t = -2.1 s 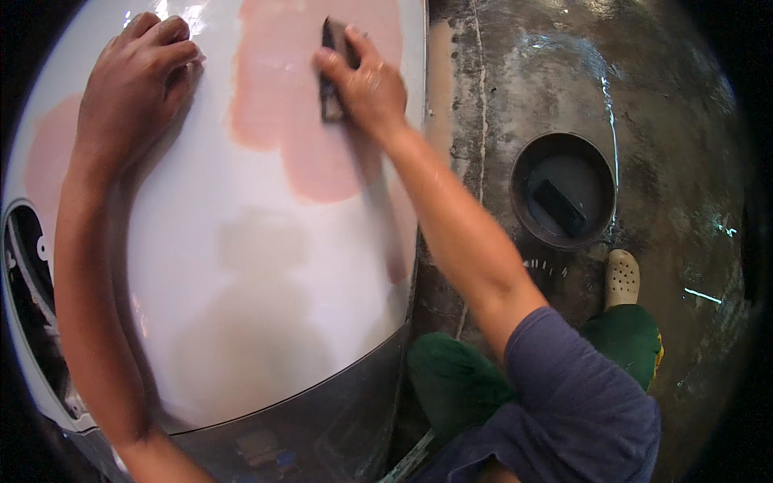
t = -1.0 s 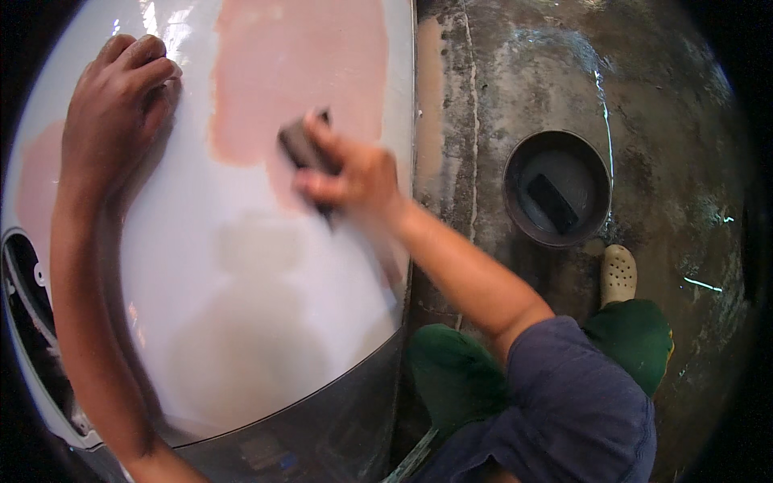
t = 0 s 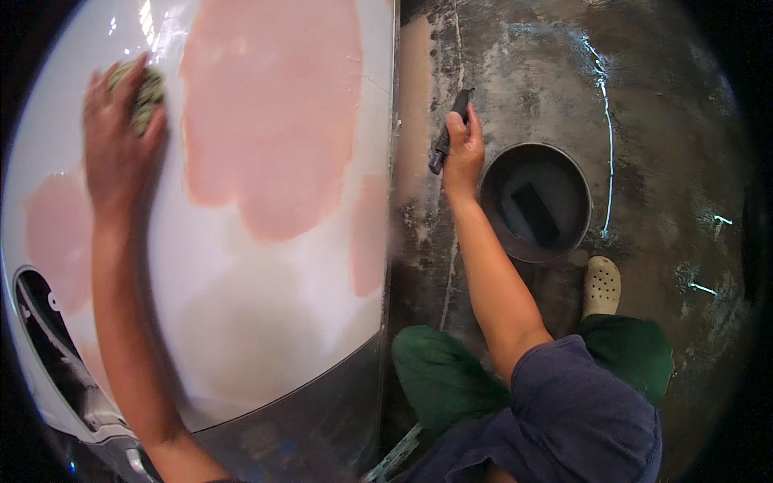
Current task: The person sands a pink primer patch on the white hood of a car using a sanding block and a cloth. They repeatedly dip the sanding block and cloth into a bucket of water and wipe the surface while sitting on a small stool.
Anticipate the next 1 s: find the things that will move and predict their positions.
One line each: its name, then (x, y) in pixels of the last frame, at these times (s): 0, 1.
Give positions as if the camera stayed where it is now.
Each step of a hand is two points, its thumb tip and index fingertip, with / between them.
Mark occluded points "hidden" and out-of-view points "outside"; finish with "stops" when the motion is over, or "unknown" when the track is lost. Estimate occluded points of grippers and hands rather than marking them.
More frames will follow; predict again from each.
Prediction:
black sanding block with sandpaper: (451, 129) (574, 165)
yellow-green cloth: (139, 97) (558, 229)
left hand: (155, 96)/(150, 48) (554, 224)/(542, 200)
right hand: (455, 112)/(468, 104) (573, 157)/(585, 144)

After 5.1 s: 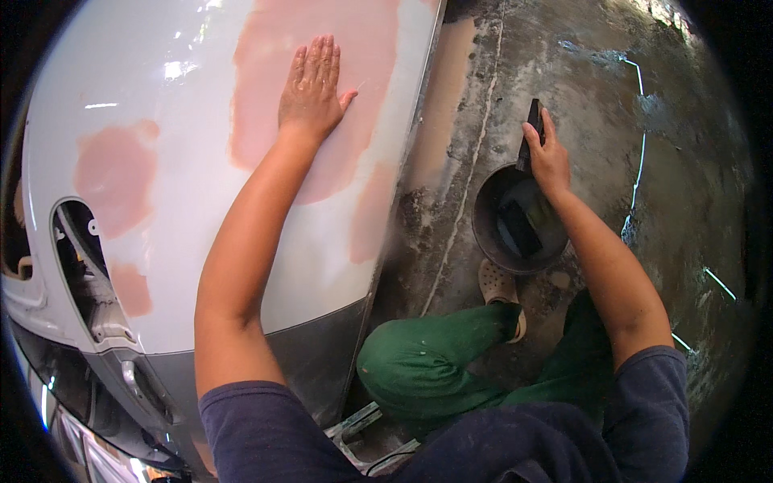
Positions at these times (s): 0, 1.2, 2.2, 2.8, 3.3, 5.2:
left hand: (350, 91)/(335, 46) (330, 242)/(312, 199) (338, 149)/(317, 102) (294, 157)/(264, 115) (306, 125)/(264, 87) (331, 224)/(311, 179)

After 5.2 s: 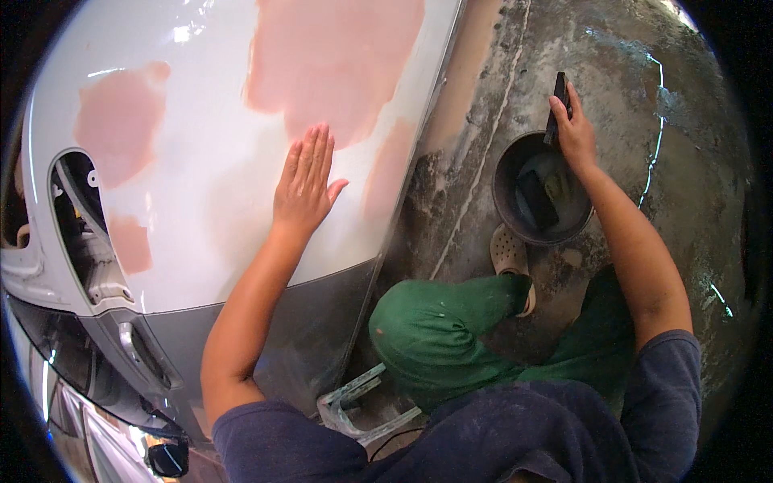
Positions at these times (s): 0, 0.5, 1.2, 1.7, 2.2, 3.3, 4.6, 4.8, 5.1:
black sanding block with sandpaper: hidden (553, 106) (551, 106) (550, 105) (550, 107) (581, 84) (563, 98) (543, 97) (540, 97)
yellow-green cloth: (554, 186) (554, 186) (554, 186) (554, 186) (554, 186) hidden (575, 218) (567, 212) (558, 208)
left hand: (346, 182)/(328, 134) (340, 191)/(342, 139) (357, 149)/(371, 97) (305, 166)/(321, 113) (286, 176)/(299, 116) (563, 190)/(555, 166) (590, 219)/(585, 210) (581, 212)/(575, 202) (567, 193)/(562, 191)

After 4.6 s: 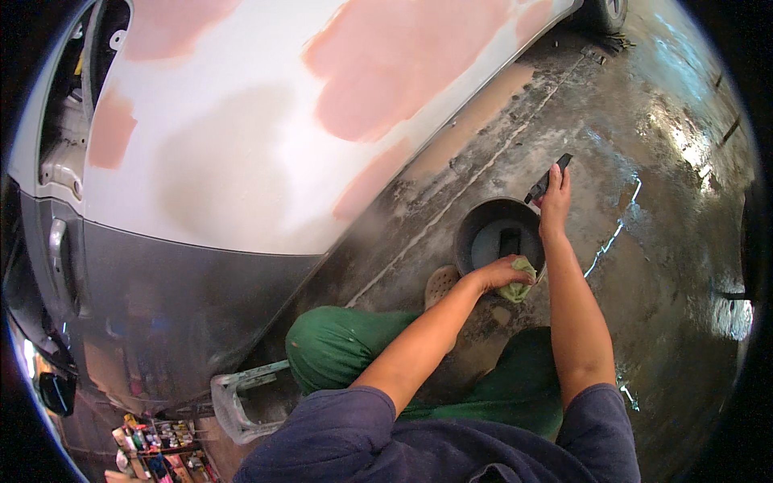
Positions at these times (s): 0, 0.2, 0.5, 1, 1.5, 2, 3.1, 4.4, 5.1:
black sanding block with sandpaper: (547, 179) (531, 171) (529, 170) (548, 180) (434, 130) (401, 85) (396, 86) (414, 66) (367, 107)
yellow-green cloth: (518, 279) (513, 272) (507, 266) outside outside outside outside (289, 21) (285, 21)
left hand: (531, 284)/(528, 276) (525, 276)/(522, 266) (519, 257)/(514, 253) outside outside outside (274, 23)/(290, 13) (280, 30)/(289, 25) (279, 34)/(284, 30)
right hand: (554, 166)/(557, 165) (540, 159)/(543, 158) (547, 161)/(541, 162) (562, 165)/(563, 165) (422, 115)/(458, 110) (384, 81)/(422, 82) (383, 83)/(412, 70) (392, 77)/(420, 56) (357, 111)/(382, 85)

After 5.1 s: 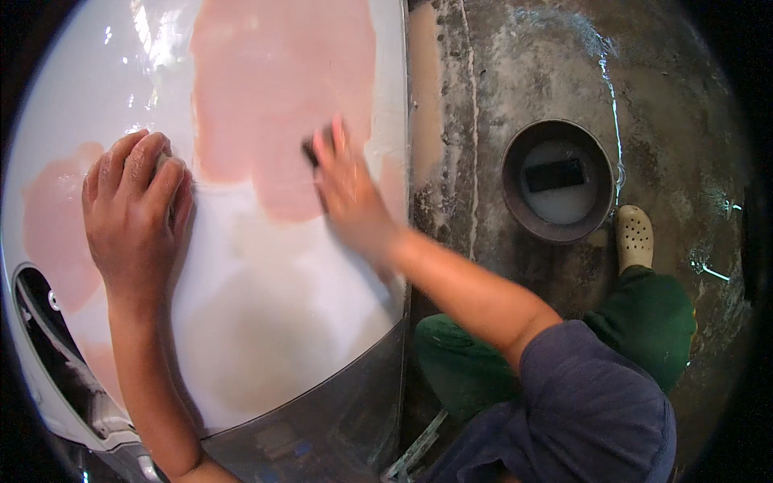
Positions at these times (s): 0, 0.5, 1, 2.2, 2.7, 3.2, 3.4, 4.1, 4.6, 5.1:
black sanding block with sandpaper: (320, 163) (315, 187) (315, 197) (290, 167) (303, 201) (307, 205) (301, 69) (308, 208) (303, 170) (321, 107)
yellow-green cloth: (163, 163) (155, 164) (163, 163) (166, 170) (132, 162) (133, 159) (134, 152) (131, 163) (140, 161) (147, 163)
left hand: (168, 179)/(165, 173) (171, 176)/(169, 168) (170, 182)/(170, 170) (171, 185)/(173, 174) (130, 167)/(125, 150) (136, 168)/(131, 152) (141, 161)/(136, 145) (137, 170)/(132, 157) (145, 167)/(141, 155) (151, 174)/(148, 159)
right hand: (315, 175)/(314, 131) (318, 195)/(317, 154) (309, 202)/(312, 158) (298, 189)/(295, 145) (298, 209)/(294, 166) (304, 212)/(297, 173) (299, 112)/(304, 72) (306, 222)/(303, 179) (309, 185)/(307, 143) (320, 129)/(325, 89)

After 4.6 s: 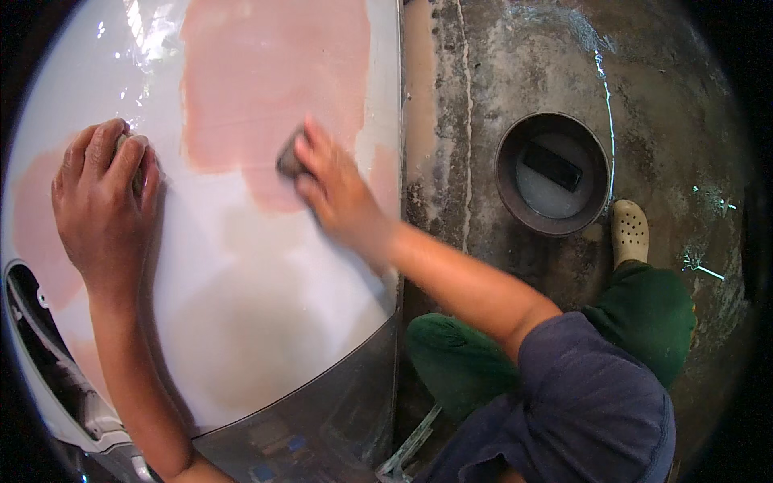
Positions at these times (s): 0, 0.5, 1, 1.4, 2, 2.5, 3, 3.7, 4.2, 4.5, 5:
black sanding block with sandpaper: (295, 159) (314, 96) (246, 67) (252, 108) (256, 108) (263, 187) (215, 110) (224, 53) (219, 54) (230, 153) (235, 144)
yellow-green cloth: (128, 151) (135, 152) (126, 144) (100, 142) (116, 129) (124, 128) (128, 126) (130, 128) (145, 136) (155, 141) (173, 150)
left hand: (133, 157)/(130, 145) (139, 164)/(136, 149) (145, 160)/(136, 149) (120, 163)/(113, 151) (131, 147)/(122, 138) (140, 143)/(132, 136) (137, 145)/(131, 136) (137, 155)/(134, 138) (133, 153)/(128, 137) (127, 145)/(118, 131) (183, 192)/(173, 182)
right hand: (300, 175)/(298, 132) (313, 118)/(318, 78) (231, 93)/(237, 55) (230, 94)/(234, 55) (234, 83)/(235, 49) (258, 194)/(241, 151) (221, 118)/(204, 83) (201, 72)/(204, 25) (208, 97)/(220, 47) (232, 184)/(217, 130) (251, 175)/(236, 138)

